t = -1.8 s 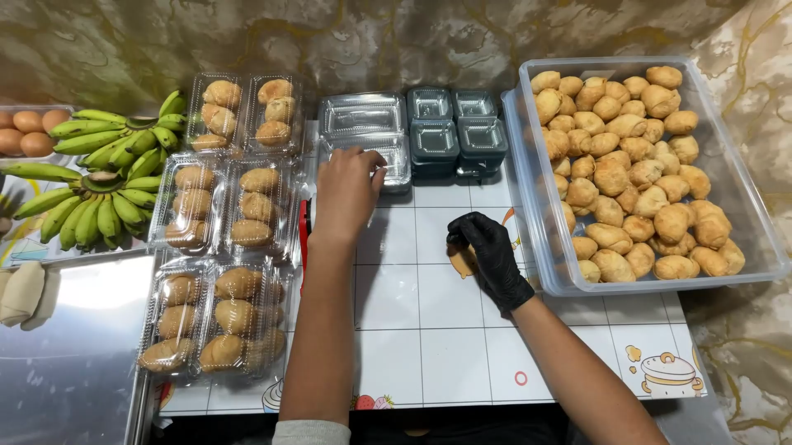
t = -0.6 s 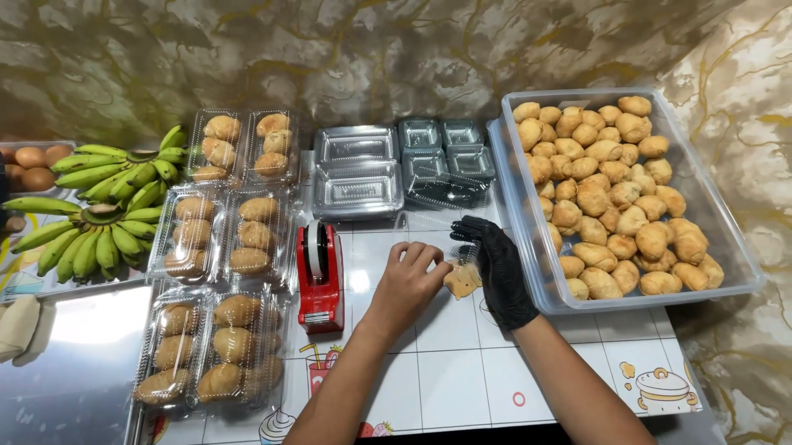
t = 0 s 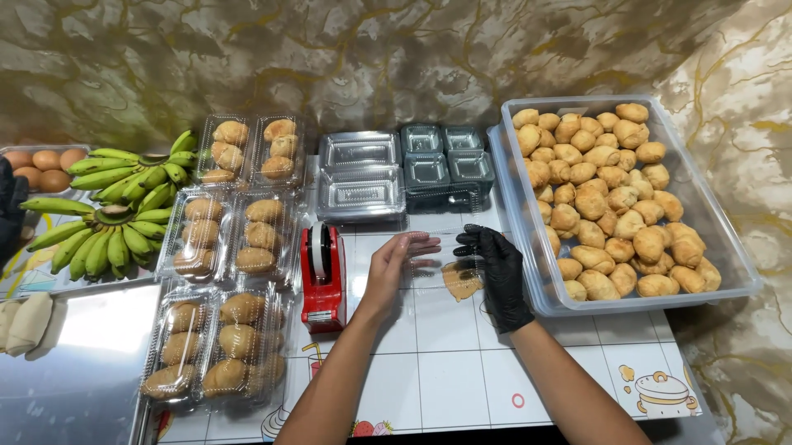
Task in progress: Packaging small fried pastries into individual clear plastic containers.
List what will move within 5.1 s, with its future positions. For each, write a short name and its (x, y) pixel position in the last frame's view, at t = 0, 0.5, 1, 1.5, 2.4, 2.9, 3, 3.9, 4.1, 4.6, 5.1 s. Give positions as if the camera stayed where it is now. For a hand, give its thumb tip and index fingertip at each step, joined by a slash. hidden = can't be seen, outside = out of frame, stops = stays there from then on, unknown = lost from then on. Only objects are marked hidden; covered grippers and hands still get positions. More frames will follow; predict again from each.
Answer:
golden fried pastry: (537, 173) (537, 173) (537, 173) (537, 173) (536, 176) (545, 162) (509, 181) (424, 262) (421, 265) (416, 263) (415, 265)
left hand: (406, 235)/(430, 233) (401, 237)/(427, 235) (408, 239)/(425, 236) (408, 241)/(424, 239) (410, 245)/(427, 240) (410, 250)/(430, 240) (411, 250)/(431, 239) (406, 235)/(431, 232) (408, 235)/(434, 232) (409, 236)/(435, 234) (401, 236)/(430, 235)
right hand: (483, 231)/(468, 228) (476, 233)/(465, 239) (474, 235)/(466, 229) (484, 278)/(481, 268) (528, 193)/(534, 162) (533, 182)/(552, 142) (492, 211)/(513, 161) (422, 279)/(421, 248) (419, 281)/(422, 246) (417, 280)/(417, 252) (431, 271)/(433, 252)

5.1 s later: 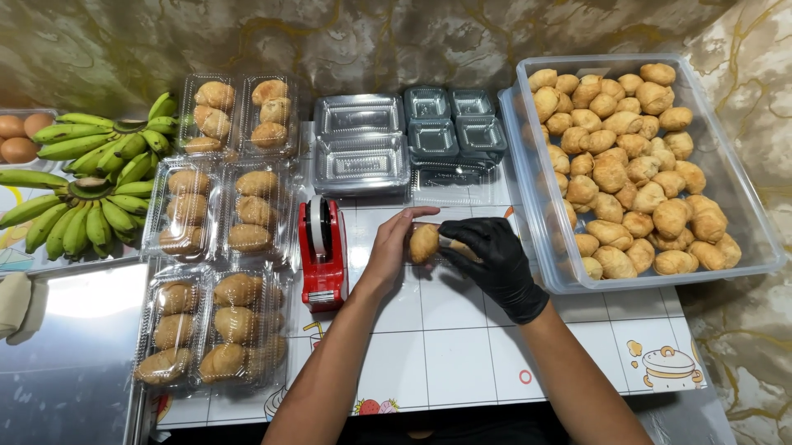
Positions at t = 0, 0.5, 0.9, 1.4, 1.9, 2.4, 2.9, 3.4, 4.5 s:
left hand: (408, 212)/(439, 210) (407, 210)/(434, 209) (405, 219)/(428, 218) (399, 212)/(422, 210) (408, 216)/(427, 214) (410, 218)/(423, 215) (396, 208)/(432, 210) (401, 210)/(434, 216) (409, 209)/(432, 218)
right hand: (441, 250)/(444, 229) (491, 205)/(504, 181) (496, 206)/(492, 183) (485, 215)/(516, 175) (443, 251)/(441, 239) (490, 208)/(524, 181) (487, 206)/(477, 195) (574, 215)/(568, 202) (585, 219)/(579, 171)

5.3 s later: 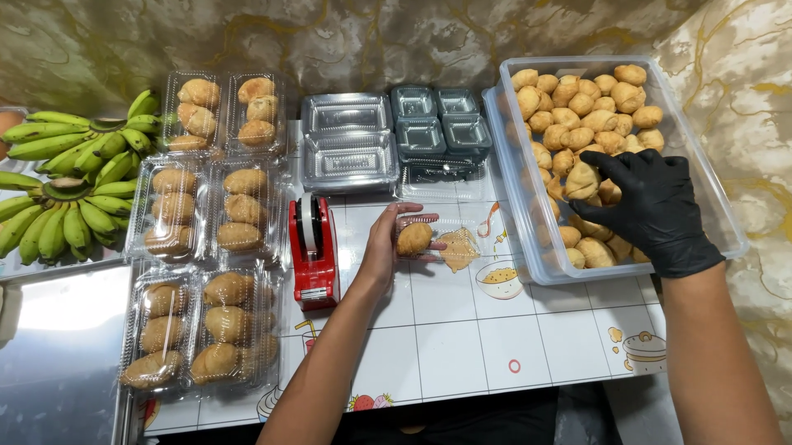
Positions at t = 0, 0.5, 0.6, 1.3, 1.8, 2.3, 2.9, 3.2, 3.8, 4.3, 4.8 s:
pale creased fried pastry: (582, 182) (591, 176) (555, 194) (442, 230) stops
right hand: (574, 197)/(588, 156) (586, 201)/(600, 153) (542, 212)/(559, 163) (442, 251)/(444, 210) (427, 254)/(435, 213) (425, 248)/(431, 214) (439, 250)/(448, 216) (478, 231)/(478, 211) (574, 212)/(571, 188) (562, 218)/(559, 191) (623, 205)/(613, 186)

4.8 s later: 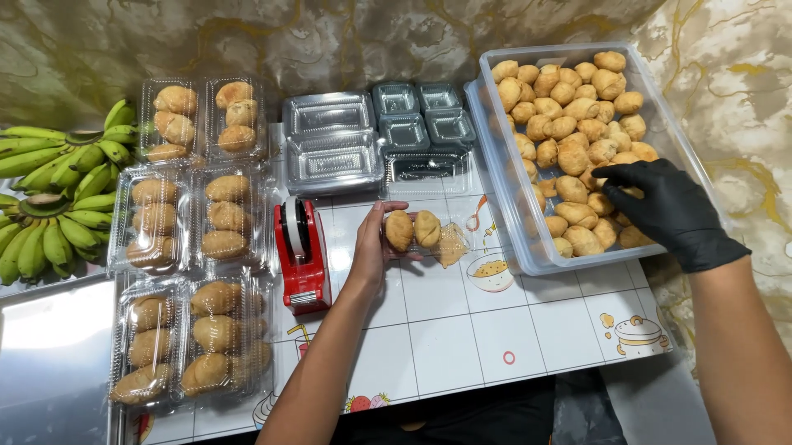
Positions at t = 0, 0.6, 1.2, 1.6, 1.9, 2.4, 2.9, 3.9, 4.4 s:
oval golden fried pastry: (570, 189) (552, 182) (551, 185) (550, 184) (551, 184) (579, 170) (467, 220) (446, 225) (443, 227)
right hand: (608, 192)/(597, 174) (561, 200)/(568, 169) (550, 201)/(557, 179) (547, 210)/(552, 169) (543, 209)/(551, 168) (571, 195)/(584, 148) (469, 249)/(468, 197) (439, 241)/(453, 205) (470, 181)/(485, 160)

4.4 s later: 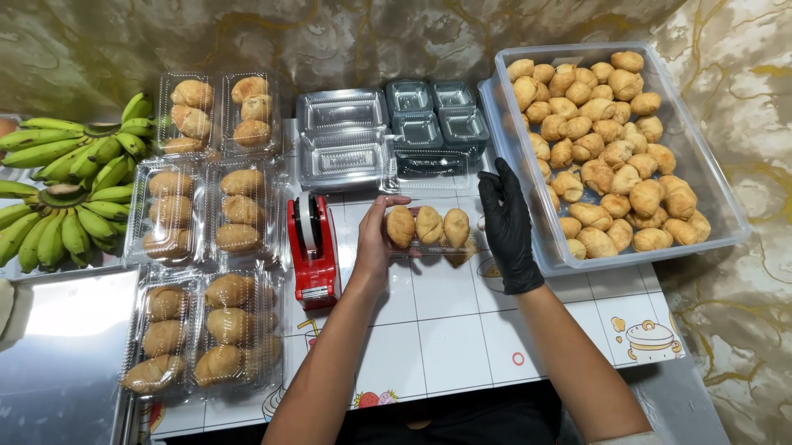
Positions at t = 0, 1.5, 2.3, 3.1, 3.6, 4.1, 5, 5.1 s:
clear plastic clamshell container: (433, 203) (436, 235) (441, 241) stops
golden fried pastry: (400, 226) (448, 260) (436, 262) stops
pale creased fried pastry: (429, 225) (439, 235) (438, 239) stops
oval golden fried pastry: (457, 226) (430, 209) (439, 213) (440, 214) (439, 214) (439, 215) (432, 222) (433, 222)
left hand: (380, 196)/(408, 202) (424, 227)/(411, 204) (414, 234)/(405, 214) (309, 279)/(311, 263) (312, 280)/(303, 257) (317, 310)/(305, 305) (415, 285)/(403, 256) (419, 255)/(419, 246)
right hand: (484, 180)/(499, 160) (431, 228)/(439, 191) (422, 243)/(414, 212) (427, 243)/(417, 211) (426, 242)/(416, 212) (430, 240)/(421, 213) (431, 240)/(423, 206) (432, 239)/(424, 207)

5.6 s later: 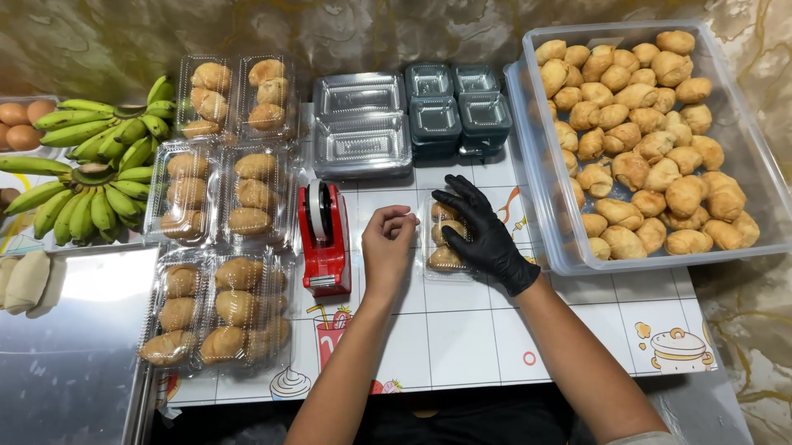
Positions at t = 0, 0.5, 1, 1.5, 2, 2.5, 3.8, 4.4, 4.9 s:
clear plastic clamshell container: (449, 235) (448, 235) (449, 235) (447, 235) (448, 235) (446, 236) (446, 236) (432, 238) (171, 303)
golden fried pastry: (445, 258) (445, 258) (444, 258) (443, 258) (444, 258) (441, 259) (440, 261) (428, 262) (157, 351)
pale creased fried pastry: (445, 232) (445, 232) (445, 232) (444, 232) (445, 232) (444, 233) (445, 235) (432, 234) (169, 301)
oval golden fried pastry: (443, 211) (443, 212) (444, 210) (442, 211) (443, 211) (442, 211) (448, 211) (438, 207) (177, 252)
left hand: (413, 219)/(411, 211) (418, 230)/(397, 209) (420, 230)/(397, 205) (411, 232)/(392, 205) (412, 233)/(405, 217) (414, 231)/(409, 212) (412, 225)/(417, 237) (427, 241)/(392, 210) (138, 324)/(112, 282)
right hand: (443, 230)/(434, 195) (442, 231)/(433, 195) (441, 233)/(432, 197) (442, 232)/(433, 196) (442, 231)/(433, 195) (440, 233)/(432, 196) (460, 204)/(471, 188) (453, 197)/(433, 195) (472, 204)/(442, 200)

